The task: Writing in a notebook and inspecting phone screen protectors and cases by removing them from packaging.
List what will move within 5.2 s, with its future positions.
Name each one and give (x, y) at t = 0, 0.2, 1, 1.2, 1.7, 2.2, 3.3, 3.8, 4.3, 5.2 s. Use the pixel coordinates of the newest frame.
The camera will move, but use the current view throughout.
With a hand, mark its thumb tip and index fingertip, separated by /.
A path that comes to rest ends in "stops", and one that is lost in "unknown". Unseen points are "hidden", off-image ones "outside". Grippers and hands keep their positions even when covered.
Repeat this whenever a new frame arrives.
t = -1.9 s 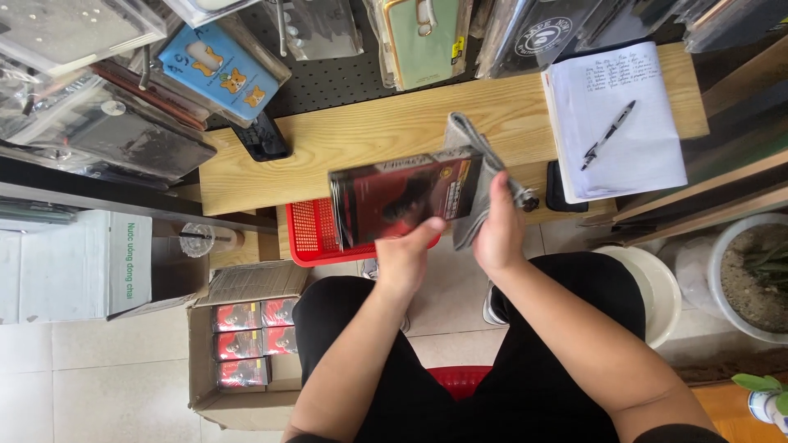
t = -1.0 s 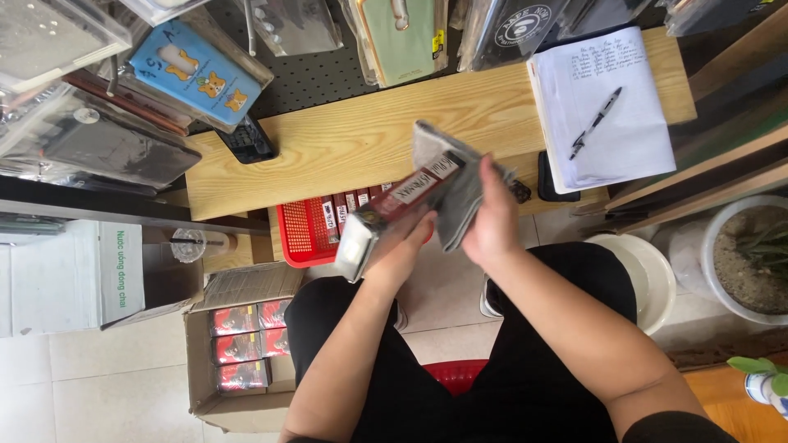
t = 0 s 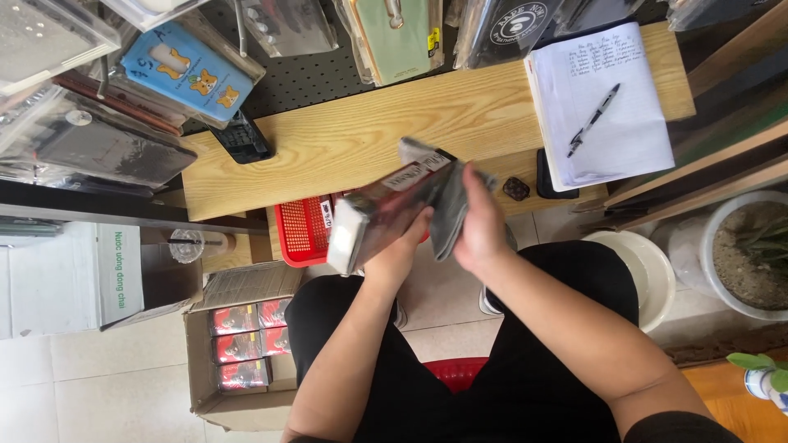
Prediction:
red and black gorilla box: (389, 209) (347, 201) (341, 179) (347, 191) (392, 190) (397, 210) (398, 203) hidden hidden hidden
gray cleaning cloth: (451, 203) (426, 236) (401, 230) (426, 196) (465, 171) (436, 196) (456, 188) (392, 207) (391, 209) (405, 204)
left hand: (436, 200)/(428, 191) (416, 198)/(371, 172) (361, 200)/(381, 194) (401, 210)/(393, 186) (436, 229)/(414, 188) (411, 216)/(401, 186) (400, 215)/(392, 186) (400, 221)/(391, 226) (396, 211)/(389, 214) (403, 223)/(402, 213)
right hand: (469, 158)/(435, 161) (426, 185)/(410, 183) (405, 278)/(387, 226) (436, 227)/(423, 176) (488, 142)/(478, 143) (460, 269)/(430, 200) (472, 161)/(476, 171) (383, 276)/(366, 217) (392, 270)/(372, 218) (396, 265)/(372, 213)

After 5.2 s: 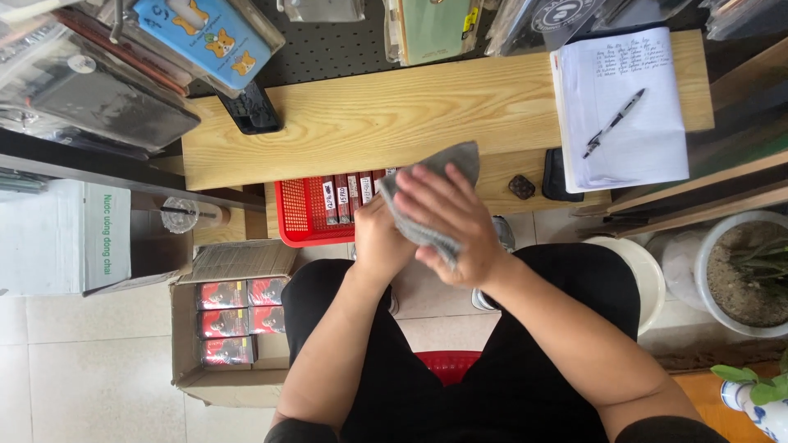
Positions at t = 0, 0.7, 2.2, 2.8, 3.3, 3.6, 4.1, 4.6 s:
red and black gorilla box: hidden (430, 207) (400, 197) (391, 188) (389, 194) (378, 203) (441, 214) (444, 197)
gray cleaning cloth: (428, 192) (432, 184) (460, 195) (496, 128) (495, 133) (506, 121) (506, 127) (506, 127)
left hand: (416, 212)/(417, 203) (411, 201)/(403, 182) (423, 208)/(400, 177) (408, 187)/(385, 162) (403, 194)/(379, 167) (391, 201)/(368, 176) (402, 219)/(399, 208) (431, 337)/(432, 338)
right hand: (413, 254)/(392, 198) (432, 236)/(409, 190) (477, 173)/(443, 159) (529, 116)/(528, 131) (511, 134)/(512, 117) (469, 142)/(469, 117) (443, 223)/(449, 194) (451, 204)/(452, 185)

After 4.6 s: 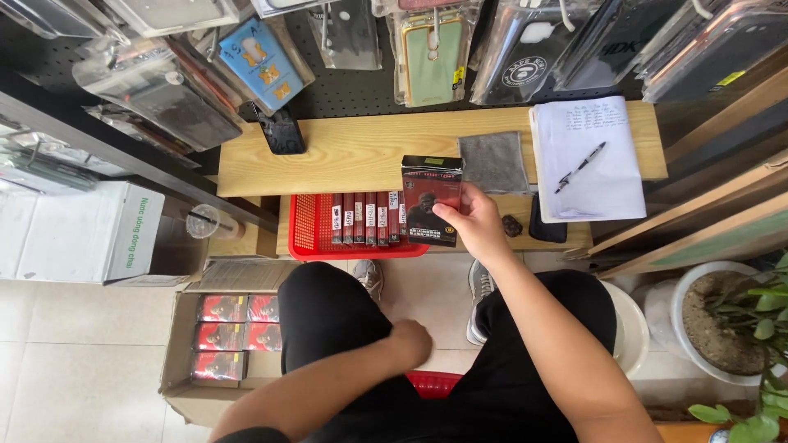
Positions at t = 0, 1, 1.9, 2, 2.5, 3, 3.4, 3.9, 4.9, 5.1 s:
red and black gorilla box: (431, 202) (430, 188) (423, 194) (427, 199) (430, 205) (412, 192) (416, 191) (430, 172) (376, 171) (357, 170)
stack of white sleeved screen protectors: hidden hidden hidden hidden (431, 197) (407, 182) (412, 179) (424, 177) (446, 173) (452, 160)
left hand: (417, 348)/(418, 351) (416, 256)/(414, 261) (428, 206)/(415, 165) (433, 214)/(420, 167) (441, 236)/(416, 157) (421, 222)/(396, 155) (427, 214)/(378, 157) (377, 175)/(378, 169) (351, 152)/(342, 154) (326, 150)/(323, 155)
right hand: (436, 207)/(439, 193) (426, 192)/(439, 179) (424, 193)/(431, 174) (433, 191)/(437, 178) (460, 180)/(459, 163) (421, 207)/(420, 194) (422, 210)/(438, 205) (463, 167)/(488, 162) (439, 166)/(444, 163) (468, 148)/(472, 146)

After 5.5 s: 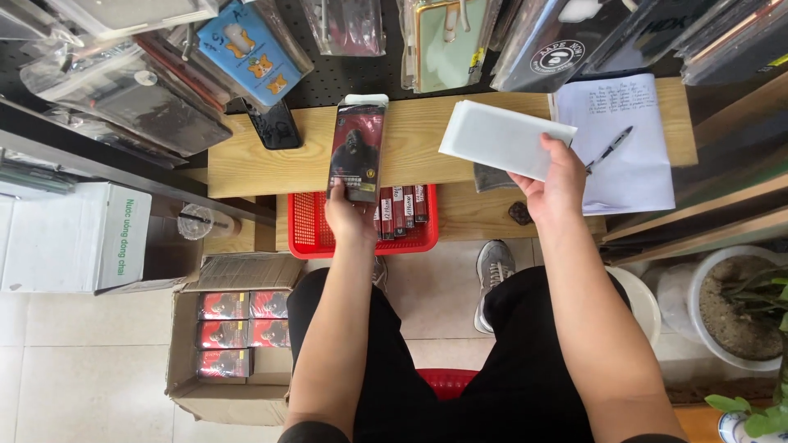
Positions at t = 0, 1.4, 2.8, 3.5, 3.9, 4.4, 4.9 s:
stack of white sleeved screen protectors: (507, 140) (441, 150) (428, 158) (433, 157) (409, 158) (423, 141) (423, 141)
single white paper sleeve: hidden hidden hidden hidden (441, 154) (406, 199) (410, 205)
left hand: (338, 184)/(340, 188) (428, 161)/(423, 148) (412, 159)/(406, 149) (422, 182)/(403, 144) (409, 155)/(401, 138) (369, 147)/(438, 153) (372, 163)/(439, 166)
right hand: (545, 133)/(548, 140) (435, 160)/(453, 125) (434, 159)/(436, 163) (442, 169)/(453, 161) (455, 161)/(458, 158) (407, 233)/(411, 240) (416, 241)/(410, 230)

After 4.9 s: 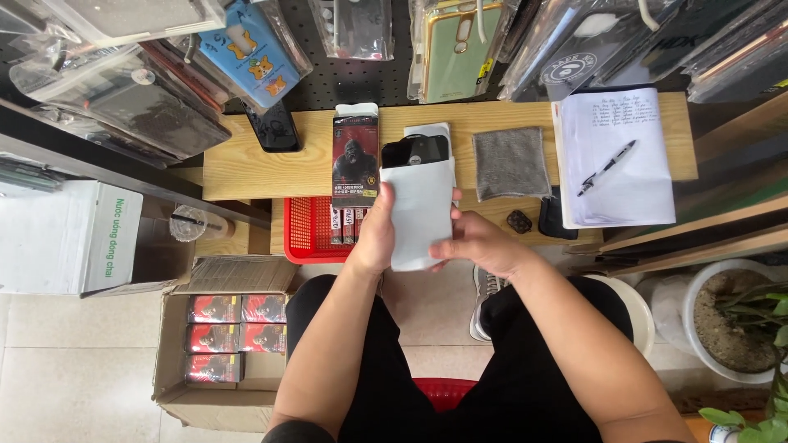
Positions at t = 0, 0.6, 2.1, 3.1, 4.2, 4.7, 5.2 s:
single white paper sleeve: (419, 215) (471, 268) (526, 267) (487, 298) (444, 313) (412, 288) (398, 263)
black glass screen protector: (415, 151) (476, 195) (495, 146) (543, 182) (451, 248) (442, 242) (425, 227)
left hand: (383, 172)/(450, 177) (444, 207)/(510, 221) (460, 216)/(560, 217) (489, 230)/(535, 238) (412, 196)/(482, 207) (416, 191)/(466, 188) (390, 177)/(442, 172)
right hand: (422, 252)/(416, 240) (521, 193)/(453, 169) (560, 113)/(498, 114) (595, 128)/(549, 117) (495, 195)/(476, 169) (468, 231)/(465, 173) (440, 264)/(416, 214)

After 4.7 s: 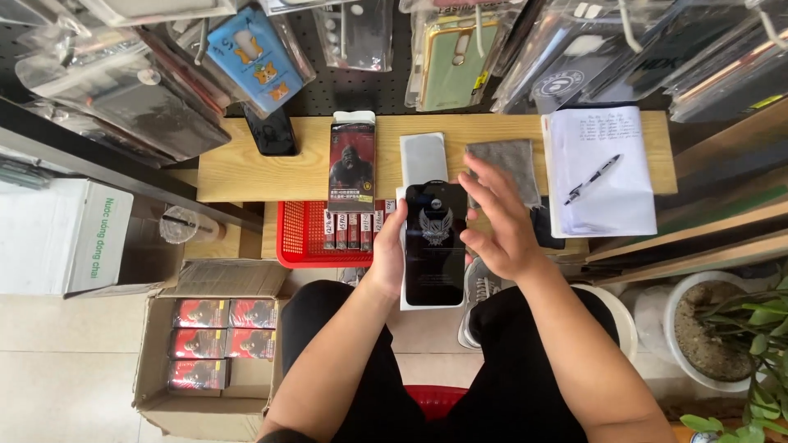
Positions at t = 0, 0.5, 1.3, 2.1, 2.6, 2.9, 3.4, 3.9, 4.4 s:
single white paper sleeve: (404, 289) (390, 264) (378, 270) (381, 271) (385, 273) (399, 298) (381, 273) (383, 274) (389, 271)
black glass screen protector: (435, 244) (418, 228) (406, 224) (411, 229) (413, 230) (432, 251) (409, 229) (414, 232) (417, 231)
left hand: (410, 193)/(459, 191) (385, 178)/(435, 174) (366, 180)/(407, 157) (377, 183)/(412, 155) (378, 181)/(424, 162) (411, 192)/(449, 191) (380, 182)/(423, 165) (389, 184)/(432, 185) (391, 182)/(435, 185)
right hand: (461, 233)/(459, 175) (432, 266)/(409, 215) (411, 298)/(383, 255) (407, 320)/(376, 270) (411, 286)/(386, 244) (443, 252)/(419, 204) (425, 293)/(398, 237) (440, 265)/(411, 218) (434, 278)/(412, 221)

